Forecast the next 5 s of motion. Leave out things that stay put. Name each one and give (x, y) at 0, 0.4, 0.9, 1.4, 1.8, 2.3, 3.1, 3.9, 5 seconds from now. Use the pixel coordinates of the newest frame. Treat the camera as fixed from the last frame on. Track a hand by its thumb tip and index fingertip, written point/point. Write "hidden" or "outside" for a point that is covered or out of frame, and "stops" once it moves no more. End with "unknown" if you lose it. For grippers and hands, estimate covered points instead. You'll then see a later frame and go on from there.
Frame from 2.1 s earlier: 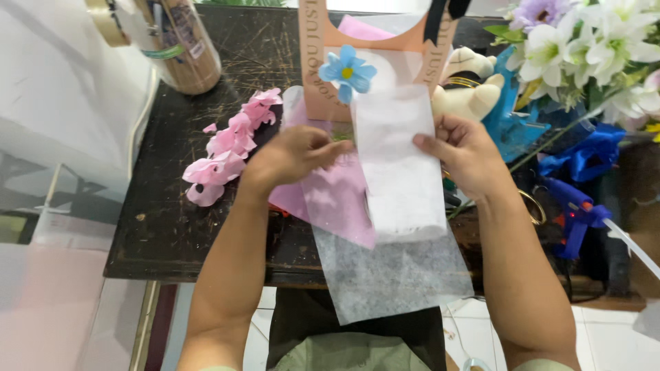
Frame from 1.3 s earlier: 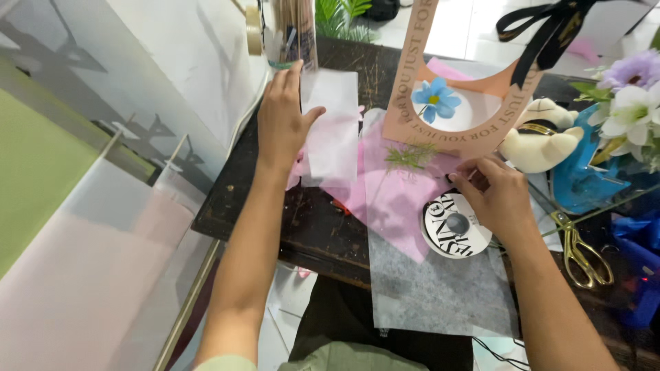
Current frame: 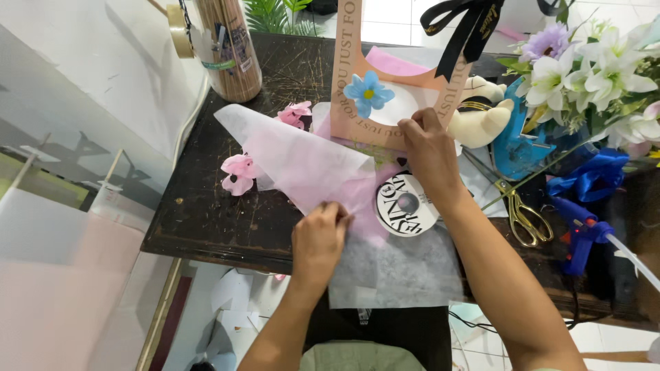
small folded white tissue sheet: (291, 153) (291, 153) (291, 153) (348, 169) (369, 159) (358, 150) (333, 146) stops
large white tissue sheet: (392, 258) (355, 246) (323, 243) (308, 245) (266, 248) (266, 226) (374, 183) (399, 160) (505, 81)
white ribbon spool with black lettering: (407, 204) (407, 204) (396, 200) (423, 190) stops
left hand: (352, 224)/(344, 227) (332, 208)/(309, 201) (303, 208)/(302, 204) (318, 234)/(320, 228) (255, 266)/(257, 263) (265, 287)/(273, 271) (308, 246)/(268, 176) (329, 126)/(331, 132) (356, 142)/(360, 145)
right hand: (409, 134)/(402, 132) (374, 186)/(379, 165) (388, 224)/(401, 191) (331, 220)/(318, 189) (346, 186)/(339, 159) (353, 182)/(351, 162) (466, 158)/(494, 109) (489, 157)/(503, 150) (577, 115)/(604, 84)

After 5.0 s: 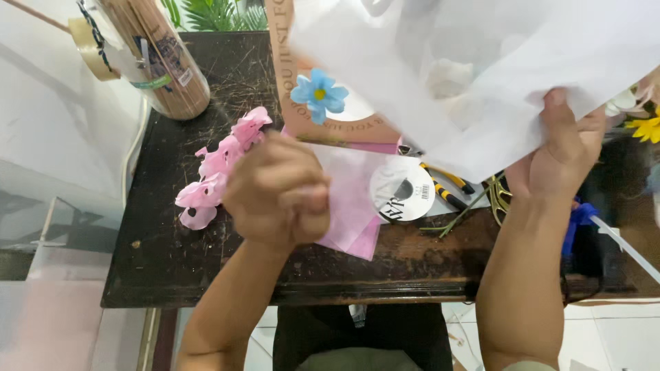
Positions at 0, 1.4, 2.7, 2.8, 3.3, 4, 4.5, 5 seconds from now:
large white tissue sheet: (474, 72) (407, 111) (406, 120) (408, 120) (424, 114) (421, 121) (420, 129) (362, 120)
left hand: (311, 191)/(317, 192) (348, 167)/(322, 195) (391, 178)/(390, 178) (395, 181)/(390, 191) (393, 175)/(346, 201) (398, 179)/(399, 164) (398, 181)/(399, 157) (382, 163)/(381, 152)
right hand: (557, 104)/(581, 65) (482, 122)/(496, 86) (506, 113)/(512, 64) (505, 108)/(518, 71) (567, 96)/(570, 72) (554, 93)/(557, 91) (620, 97)/(584, 138) (491, 110)/(483, 115)

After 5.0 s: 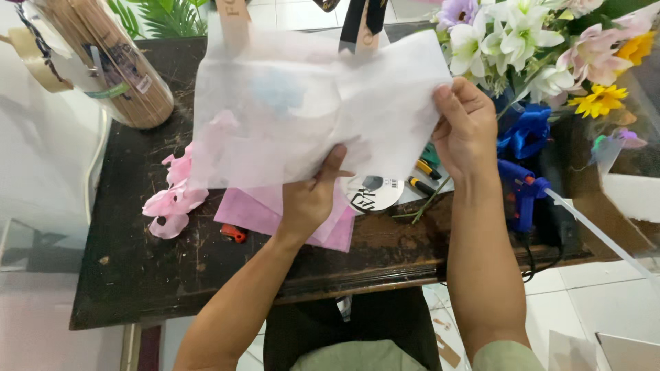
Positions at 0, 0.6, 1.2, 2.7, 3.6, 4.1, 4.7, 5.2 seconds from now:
large white tissue sheet: (325, 113) (357, 124) (339, 145) (323, 225) (285, 225) (328, 213) (319, 213) (324, 198)
white ribbon spool with black lettering: (373, 189) (373, 189) (373, 189) (393, 180) (377, 178) hidden hidden hidden
left hand: (347, 153)/(346, 143) (356, 165)/(362, 155) (299, 201)/(297, 196) (278, 228)/(270, 242) (315, 283)/(300, 267) (341, 273)/(328, 258) (351, 271)/(335, 250) (359, 260)/(355, 247)
right hand: (445, 97)/(439, 102) (491, 76)/(475, 63) (442, 121)/(444, 116) (382, 212)/(401, 198) (410, 242)/(387, 213) (407, 237)/(403, 221) (390, 281)/(388, 253) (450, 215)/(444, 215)

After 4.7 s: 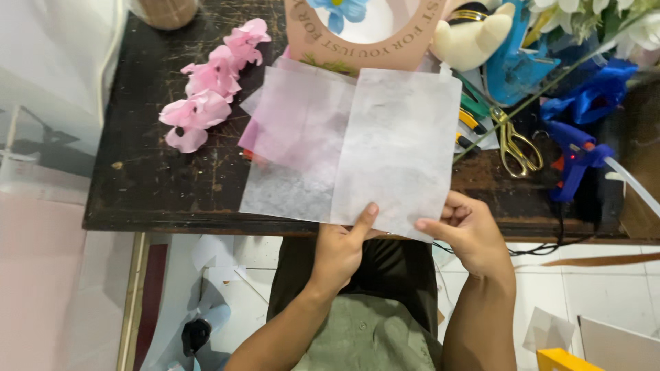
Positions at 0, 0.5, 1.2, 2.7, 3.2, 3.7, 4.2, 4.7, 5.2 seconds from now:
large white tissue sheet: (351, 149) (357, 136) (367, 135) (362, 133) (362, 144) (358, 150) (357, 160) (349, 169) (345, 171)
gold-handled scissors: (511, 139) (511, 139) (531, 222) (447, 302) (452, 278) (448, 264) (446, 255) (446, 220) (466, 164)
left hand: (377, 214)/(360, 192) (385, 205)/(380, 193) (395, 199)/(390, 178) (397, 184)/(391, 163) (399, 198)/(399, 182) (396, 206)/(397, 186) (395, 224)/(396, 201) (391, 233)/(390, 212) (380, 236)/(377, 216)
right hand: (416, 230)/(418, 202) (495, 172)/(487, 171) (516, 265)/(534, 274) (491, 346)/(428, 357) (505, 317)/(431, 326) (494, 297)/(438, 318) (493, 280)/(434, 304) (496, 236)/(441, 263) (503, 177)/(470, 212)

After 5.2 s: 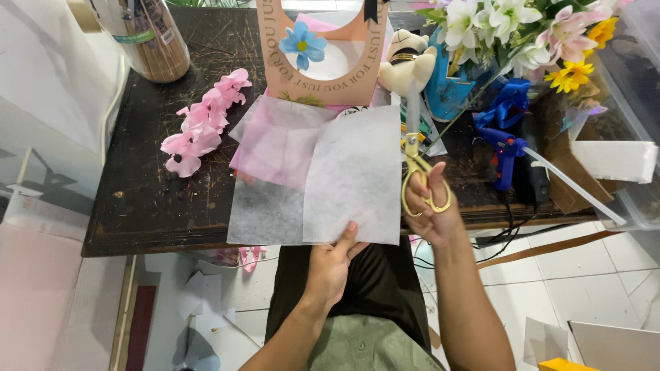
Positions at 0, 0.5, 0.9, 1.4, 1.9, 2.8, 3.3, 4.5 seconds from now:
large white tissue sheet: (320, 180) (317, 185) (309, 178) (295, 173) (262, 123) (213, 109) (295, 168) (344, 188)
cut piece of white tissue: hidden hidden hidden hidden hidden (425, 116) (405, 168) (417, 207)
gold-handled scissors: (415, 160) (407, 149) (402, 139) stops
left hand: (356, 232)/(352, 217) (325, 216)/(318, 204) (293, 212)/(293, 198) (307, 214)/(315, 197) (268, 164)/(295, 141) (216, 155)/(189, 130) (263, 190)/(272, 198) (283, 161)/(303, 153)
right hand: (445, 167)/(426, 200) (412, 170)/(422, 162) (355, 200)/(360, 178) (321, 226)/(334, 165) (312, 201)/(320, 134) (444, 137)/(458, 121) (377, 177)/(378, 149) (406, 169)/(399, 169)

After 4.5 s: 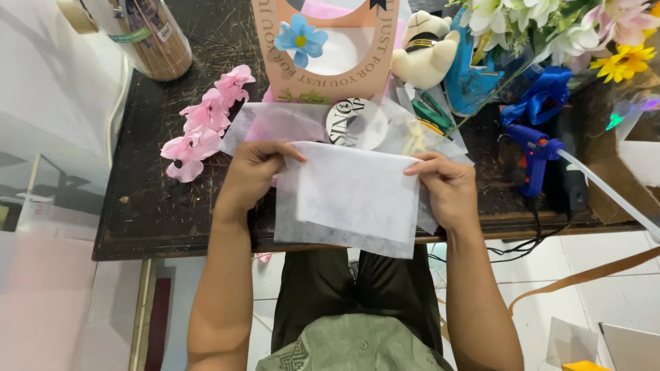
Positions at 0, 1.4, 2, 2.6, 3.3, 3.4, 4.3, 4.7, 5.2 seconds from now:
large white tissue sheet: (349, 198) (389, 169) (396, 151) (397, 156) (395, 168) (397, 161) (366, 108) (309, 154) (316, 152)
cut piece of white tissue: (423, 139) (423, 139) (423, 139) (423, 139) (423, 139) (423, 139) (423, 139) (423, 139) (386, 151)
left hand: (283, 169)/(303, 162) (376, 127)/(371, 73) (369, 137)/(357, 99) (373, 144)/(378, 129) (368, 168)/(379, 134) (368, 169)/(379, 131) (354, 146)/(346, 92) (306, 193)/(276, 148) (313, 187)/(282, 146)
right hand: (417, 176)/(409, 177) (420, 170)/(425, 163) (424, 155)/(432, 147) (433, 155)/(435, 155) (435, 154)/(439, 154) (438, 152)/(442, 151) (398, 168)/(414, 150) (381, 153)/(369, 162) (408, 170)/(418, 173)

